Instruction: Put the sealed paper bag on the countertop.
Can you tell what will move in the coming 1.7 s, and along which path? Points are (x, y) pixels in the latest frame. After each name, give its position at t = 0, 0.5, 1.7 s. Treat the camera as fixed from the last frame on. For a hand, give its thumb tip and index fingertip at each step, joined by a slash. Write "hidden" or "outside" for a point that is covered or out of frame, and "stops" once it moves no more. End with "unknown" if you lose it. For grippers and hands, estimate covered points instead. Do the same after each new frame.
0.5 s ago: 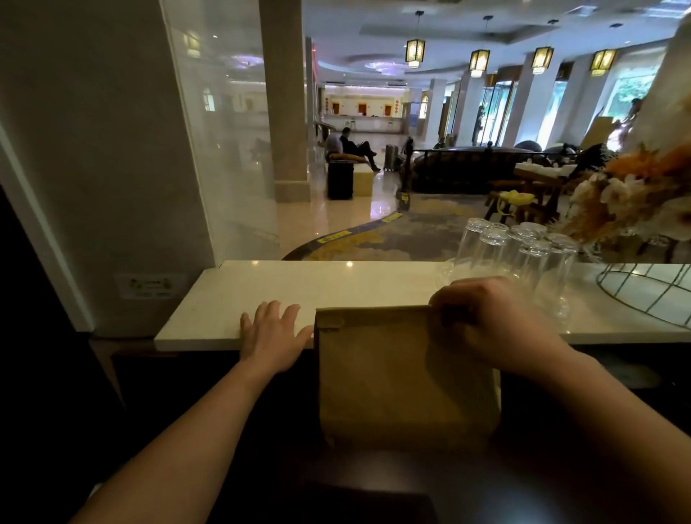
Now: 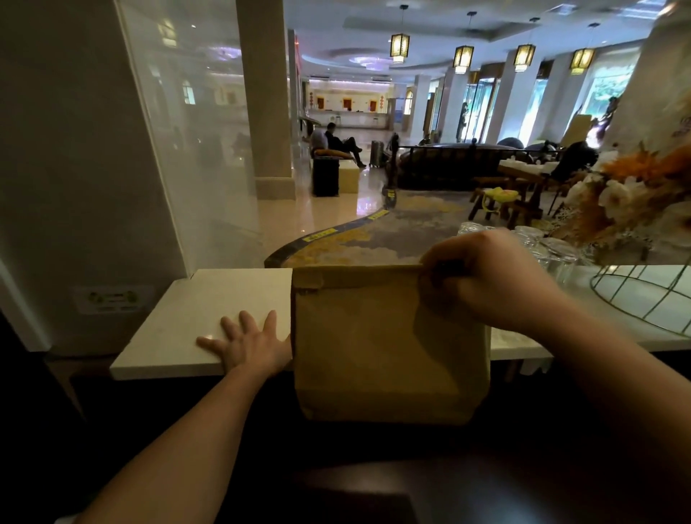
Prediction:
brown paper bag: (389, 344) (382, 288) (372, 277)
right hand: (442, 279)/(417, 271) (427, 224)/(408, 218) (400, 220)/(393, 214)

